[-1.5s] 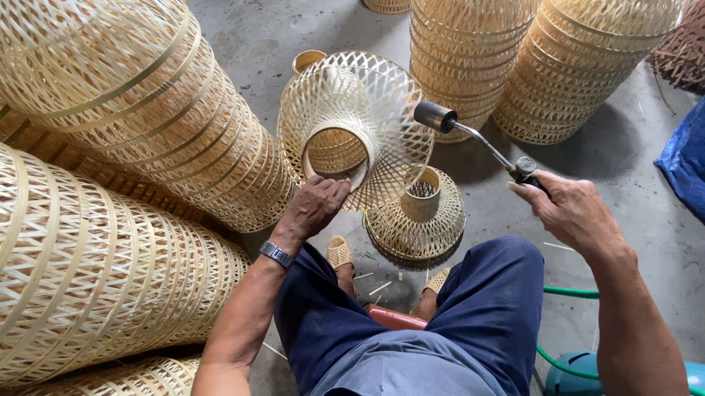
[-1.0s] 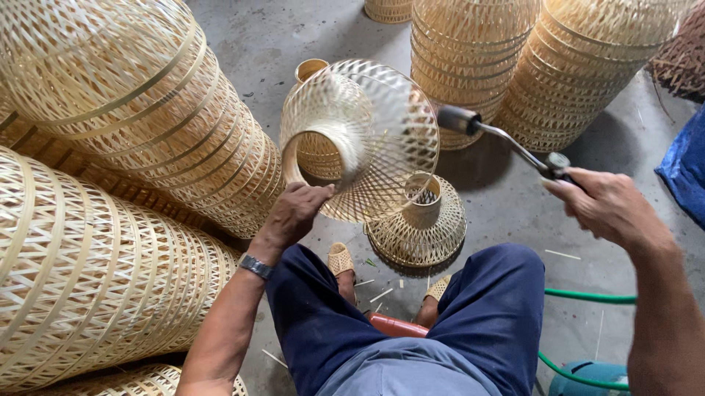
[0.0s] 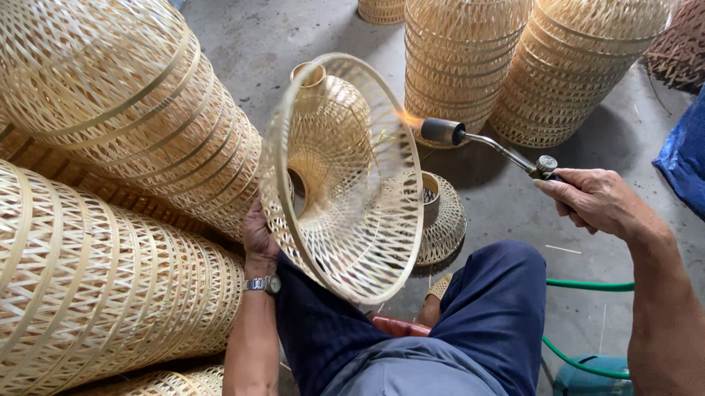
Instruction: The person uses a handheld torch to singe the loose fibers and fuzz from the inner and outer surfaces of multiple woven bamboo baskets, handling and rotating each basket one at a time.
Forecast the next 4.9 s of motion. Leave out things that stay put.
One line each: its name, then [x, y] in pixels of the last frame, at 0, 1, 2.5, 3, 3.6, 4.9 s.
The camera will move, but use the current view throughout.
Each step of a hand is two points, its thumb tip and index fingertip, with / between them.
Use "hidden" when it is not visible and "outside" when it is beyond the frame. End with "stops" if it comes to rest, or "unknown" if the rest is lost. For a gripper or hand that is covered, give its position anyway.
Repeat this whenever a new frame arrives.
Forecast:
handheld gas torch: [507, 154] [500, 210] [483, 141] [460, 165] [502, 126] [405, 179]
woven bamboo funnel-shaped basket: [344, 181] [315, 134] [364, 193] [372, 184] [367, 208] [385, 169]
left hand: [267, 200]/[272, 186] [253, 182]/[259, 175] [296, 193]/[302, 181] [301, 200]/[305, 188] [329, 226]/[348, 215] [303, 202]/[296, 178]
right hand: [542, 181]/[559, 204] [545, 233]/[569, 258] [515, 172]/[513, 191] [484, 193]/[483, 187] [501, 170]/[506, 191] [442, 210]/[446, 201]

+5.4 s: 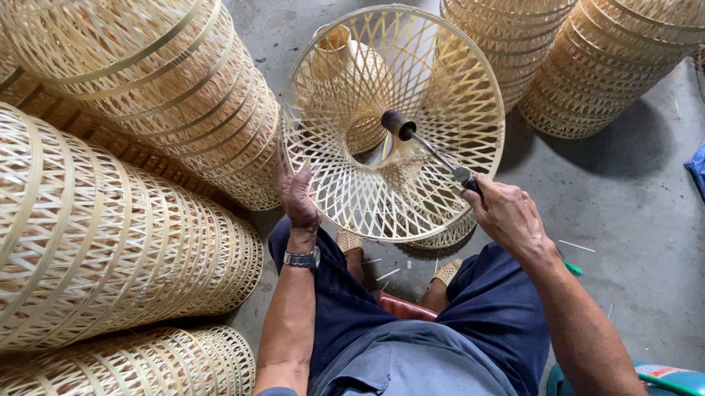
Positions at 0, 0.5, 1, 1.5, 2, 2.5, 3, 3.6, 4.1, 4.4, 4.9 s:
handheld gas torch: [438, 156] [488, 158] [470, 176] [440, 131] [429, 143] [426, 159] [428, 160] [458, 192] [475, 189] [466, 139] [475, 183]
woven bamboo funnel-shaped basket: [391, 124] [355, 113] [363, 95] [382, 95] [395, 97] [405, 97] [397, 76] [359, 65] [363, 64] [377, 73] [377, 81]
left hand: [307, 171]/[280, 139] [293, 164]/[259, 134] [289, 154]/[254, 121] [302, 163]/[275, 127] [308, 167]/[289, 130] [306, 164]/[289, 127] [282, 142]/[265, 102] [262, 123]/[237, 84] [268, 128]/[244, 96] [285, 143]/[263, 107] [292, 152]/[270, 117]
right hand: [466, 193]/[477, 191] [508, 200]/[519, 198] [495, 215]/[497, 208] [466, 174]/[473, 171] [459, 182]/[457, 183] [462, 195]/[457, 187] [465, 201]/[463, 187] [496, 232]/[500, 223] [501, 228]/[505, 223] [492, 190]/[493, 180] [498, 222]/[503, 209]

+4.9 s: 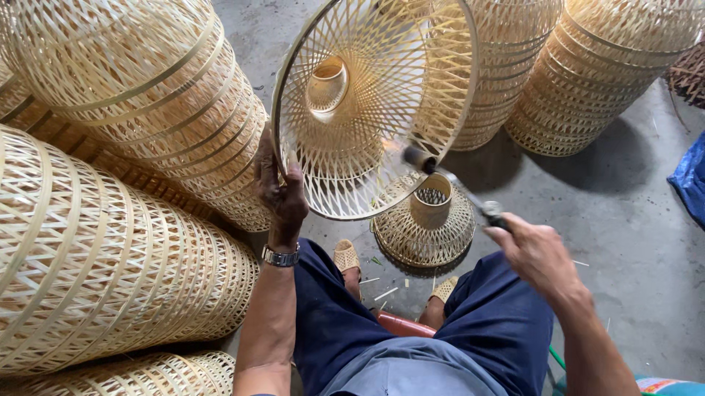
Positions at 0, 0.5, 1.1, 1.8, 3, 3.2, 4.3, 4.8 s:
handheld gas torch: [465, 191] [493, 151] [438, 150] [428, 163] [403, 135] [391, 132] [464, 74] [499, 82]
woven bamboo funnel-shaped basket: [369, 99] [382, 122] [405, 132] [404, 161] [415, 218] [428, 223] [451, 216] [456, 219]
left hand: [291, 166]/[269, 133] [299, 168]/[283, 138] [317, 170]/[302, 141] [326, 174]/[312, 147] [406, 221]/[392, 195] [419, 221]/[408, 195] [385, 229]/[384, 215] [379, 219]/[389, 218]
right hand: [488, 228]/[492, 215] [519, 200]/[521, 203] [465, 192]/[470, 191] [464, 207]/[456, 200] [427, 193]/[431, 199] [418, 192]/[421, 195] [469, 153]/[472, 152] [492, 160]/[490, 153]

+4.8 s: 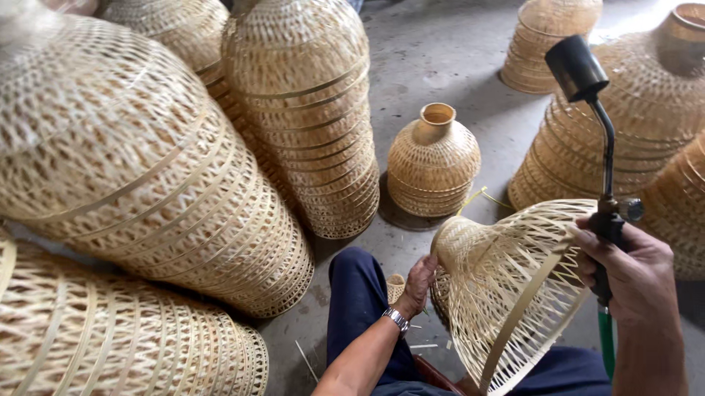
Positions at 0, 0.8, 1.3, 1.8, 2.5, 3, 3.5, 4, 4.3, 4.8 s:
handheld gas torch: [608, 165] [534, 226] [579, 233] [579, 290] [579, 288] [607, 220] [616, 225] [586, 222] [572, 225] [539, 250]
woven bamboo funnel-shaped basket: [512, 284] [446, 215] [436, 206] [412, 163] [416, 174] [427, 191] [449, 104] [429, 112] [418, 118] [415, 132]
left hand: [433, 258]/[442, 261] [373, 196]/[380, 200] [369, 192]/[376, 204] [343, 175]/[351, 181] [347, 165]/[352, 183] [360, 162]/[368, 170] [393, 106]/[391, 102] [423, 102]/[431, 101] [424, 105]/[426, 105] [406, 121]/[415, 108]
right hand: [582, 233]/[580, 227] [577, 283]/[565, 283] [597, 276]/[598, 278] [608, 331]/[608, 346] [634, 344]/[635, 369] [640, 269]/[644, 301] [622, 272]/[618, 292] [590, 264]/[587, 274] [583, 268]/[585, 267] [557, 296]/[563, 291]

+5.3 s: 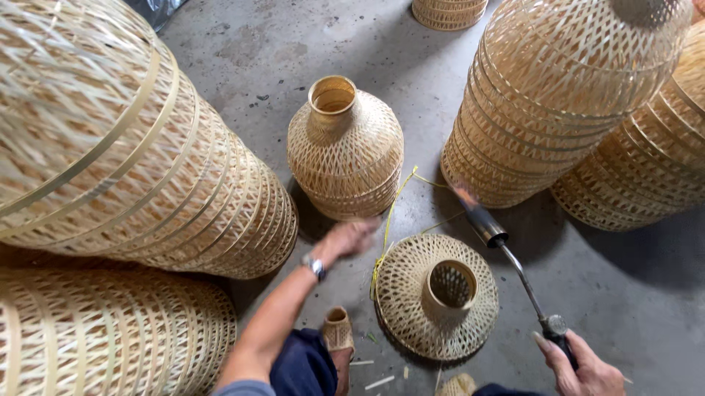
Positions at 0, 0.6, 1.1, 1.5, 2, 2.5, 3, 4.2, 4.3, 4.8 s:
handheld gas torch: [523, 280] [519, 341] [487, 333] [485, 344] [597, 371] [549, 332] [461, 370] [505, 318] [494, 327] [507, 329]
left hand: [373, 239]/[376, 226] [366, 323]/[362, 318] [351, 334]/[350, 314] [382, 358]/[377, 337] outside outside outside [378, 300]/[375, 288] [369, 292]/[362, 278] [356, 288]/[352, 277]
right hand: [542, 347]/[553, 327] [537, 386]/[550, 387] [501, 370]/[518, 373] [501, 389]/[523, 391] outside outside/[587, 387] outside [540, 361]/[561, 357] [530, 364]/[549, 358] [532, 360]/[551, 358]

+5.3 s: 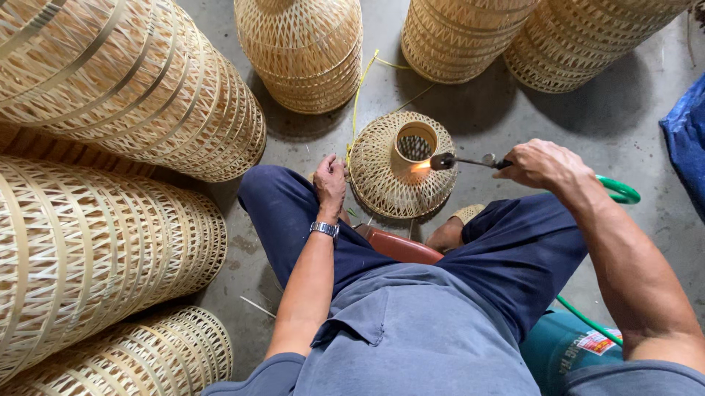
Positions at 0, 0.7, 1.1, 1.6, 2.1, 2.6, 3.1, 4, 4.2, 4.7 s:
handheld gas torch: [474, 162] [433, 117] [437, 154] [486, 146] [514, 106] [532, 96] [552, 127] [453, 175] [483, 160] [491, 169]
woven bamboo funnel-shaped basket: [405, 163] [405, 163] [405, 163] [405, 163] [409, 161] [408, 162] [415, 160] [372, 54] [368, 75] [364, 70]
left hand: [339, 162]/[335, 155] [342, 163]/[338, 155] [344, 163]/[341, 155] [389, 181]/[389, 173] [418, 174]/[418, 168] [411, 173]/[412, 171] [413, 154]/[409, 148] [316, 93]/[319, 84] [315, 95]/[319, 85] [310, 95]/[318, 85]
right hand: [496, 175]/[508, 170] [452, 129]/[466, 126] [455, 165]/[471, 160] [507, 158]/[524, 157] [533, 136]/[543, 134] [552, 131]/[560, 126] [571, 166]/[577, 157] [492, 216]/[492, 190] [502, 214]/[504, 192] [512, 210]/[513, 195]

